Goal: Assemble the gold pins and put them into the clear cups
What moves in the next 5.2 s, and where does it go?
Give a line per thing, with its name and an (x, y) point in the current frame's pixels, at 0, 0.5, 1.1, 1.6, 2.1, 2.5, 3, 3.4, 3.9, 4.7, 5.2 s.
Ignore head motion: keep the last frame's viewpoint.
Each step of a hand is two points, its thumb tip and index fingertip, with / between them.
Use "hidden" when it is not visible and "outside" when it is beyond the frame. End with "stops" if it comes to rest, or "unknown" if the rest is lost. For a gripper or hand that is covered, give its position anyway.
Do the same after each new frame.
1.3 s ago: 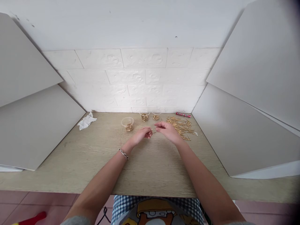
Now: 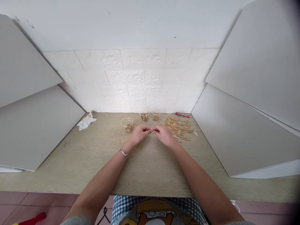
left hand: (152, 131)/(151, 133) (152, 131)/(151, 134) (150, 131)/(150, 134) (146, 131)/(148, 132) (145, 127)/(147, 126) (152, 134)/(153, 135) (153, 128)/(153, 130) (151, 126)/(151, 128) (150, 127)/(150, 128) (151, 128)/(152, 129) (152, 128)/(152, 130)

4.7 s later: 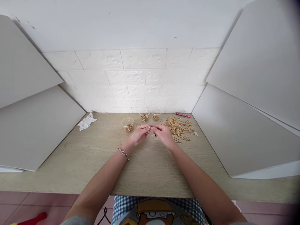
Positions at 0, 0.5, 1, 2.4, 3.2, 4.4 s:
right hand: (152, 128)/(150, 130) (151, 128)/(151, 132) (155, 124)/(154, 126) (152, 131)/(150, 126) stops

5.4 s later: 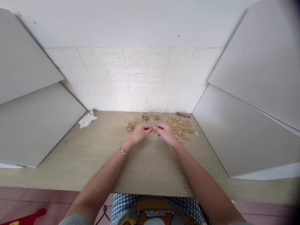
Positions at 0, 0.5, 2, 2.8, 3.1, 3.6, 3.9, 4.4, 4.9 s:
thin gold pin: (154, 128) (154, 128) (157, 110) hidden hidden hidden hidden hidden hidden
left hand: (155, 129)/(154, 133) (148, 125)/(147, 129) (153, 127)/(151, 130) (154, 128)/(154, 131) (152, 127)/(152, 130) (154, 127)/(154, 129) (156, 129)/(157, 131) stops
right hand: (154, 128)/(152, 129) (155, 128)/(153, 129) (156, 108)/(157, 114) (157, 128)/(151, 128) (151, 137)/(148, 127) (154, 132)/(152, 124) (155, 130)/(153, 128) stops

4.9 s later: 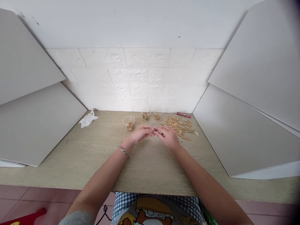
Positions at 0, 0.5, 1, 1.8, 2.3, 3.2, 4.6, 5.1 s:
left hand: (155, 130)/(157, 131) (156, 132)/(155, 135) stops

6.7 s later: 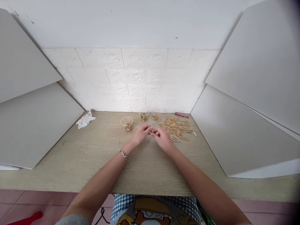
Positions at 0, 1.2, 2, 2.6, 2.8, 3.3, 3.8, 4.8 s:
thin gold pin: (152, 131) (154, 130) (153, 131) (153, 131) (153, 132) (159, 126) (161, 122) hidden
left hand: (154, 127)/(152, 132) (156, 134)/(157, 128) (146, 129)/(152, 126) (147, 131)/(153, 129) (147, 131)/(153, 129) (152, 128)/(155, 133) (154, 129)/(154, 133) (140, 120)/(142, 116)

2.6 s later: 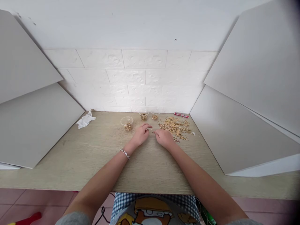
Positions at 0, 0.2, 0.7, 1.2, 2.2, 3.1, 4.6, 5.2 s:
thin gold pin: (153, 131) (153, 131) (158, 126) (161, 121) hidden hidden hidden hidden
left hand: (147, 130)/(153, 129) (147, 130)/(153, 129) (152, 128)/(154, 132) (153, 129)/(153, 133) (140, 120)/(142, 116) (132, 122)/(126, 130) (138, 119)/(139, 117) (140, 121)/(142, 119)
right hand: (155, 132)/(154, 135) (154, 132)/(155, 136) (158, 126)/(156, 134) (161, 124)/(159, 127) (170, 127)/(168, 128) (156, 110)/(150, 106) (139, 117)/(144, 119) (140, 114)/(142, 118)

